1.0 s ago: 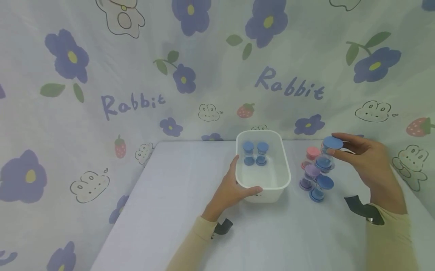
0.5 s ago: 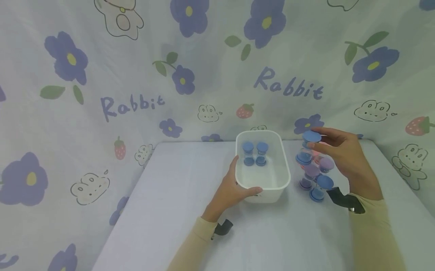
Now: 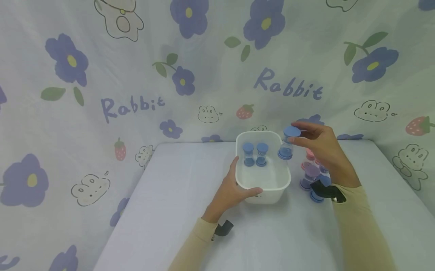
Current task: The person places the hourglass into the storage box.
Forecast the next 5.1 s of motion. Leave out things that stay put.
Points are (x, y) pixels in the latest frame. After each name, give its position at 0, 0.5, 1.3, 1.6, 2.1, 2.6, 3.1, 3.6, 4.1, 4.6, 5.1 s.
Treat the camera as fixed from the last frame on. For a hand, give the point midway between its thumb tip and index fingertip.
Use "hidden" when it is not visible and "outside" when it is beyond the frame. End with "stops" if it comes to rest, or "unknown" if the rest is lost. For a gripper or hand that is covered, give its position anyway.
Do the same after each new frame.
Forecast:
blue hourglass: (289, 142) (273, 142) (257, 146) (252, 151) (248, 157) (246, 163) stops
right hand: (284, 131) (267, 133) (249, 140) (245, 145) (241, 150) (239, 157) (240, 160) (240, 161) (241, 161) (251, 151) (281, 146)

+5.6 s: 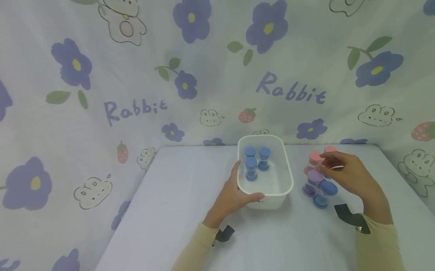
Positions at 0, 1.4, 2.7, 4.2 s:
blue hourglass: (324, 194) (324, 192) (327, 188) (326, 174)
right hand: (313, 164) (319, 189) (321, 184) (323, 165)

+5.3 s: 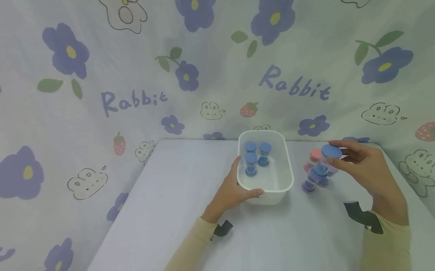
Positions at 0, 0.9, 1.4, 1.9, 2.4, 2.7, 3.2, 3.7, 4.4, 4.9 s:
blue hourglass: (325, 162) (299, 148) (284, 147) (274, 152) (268, 157) (267, 158) (266, 161) (266, 164) stops
right hand: (323, 153) (298, 139) (279, 139) (267, 144) (261, 150) (260, 152) (258, 155) (259, 158) stops

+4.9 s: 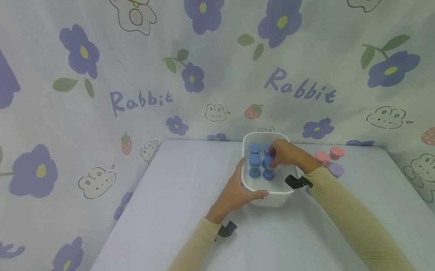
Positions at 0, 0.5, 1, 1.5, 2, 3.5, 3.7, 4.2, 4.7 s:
right hand: (263, 162) (264, 157) (292, 143) (331, 149) (339, 156) (330, 172) (329, 171) (331, 168) (336, 163)

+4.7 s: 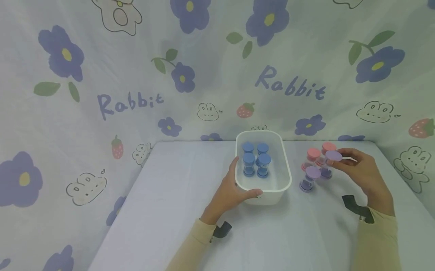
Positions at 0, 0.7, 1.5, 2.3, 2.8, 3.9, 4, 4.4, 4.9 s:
purple hourglass: (330, 165) (332, 159) (324, 156) (306, 156) (293, 159) (259, 160) (258, 160) (254, 161) (250, 165)
right hand: (327, 159) (329, 151) (321, 147) (303, 147) (291, 149) (254, 154) (252, 154) (247, 156) (244, 162)

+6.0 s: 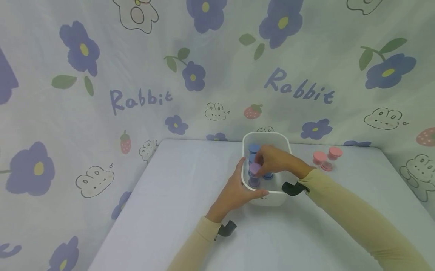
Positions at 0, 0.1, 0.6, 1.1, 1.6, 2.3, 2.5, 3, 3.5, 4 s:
right hand: (248, 172) (248, 173) (249, 174) (249, 175) (251, 170) (280, 150) (296, 147) (315, 155) (316, 161) (309, 166)

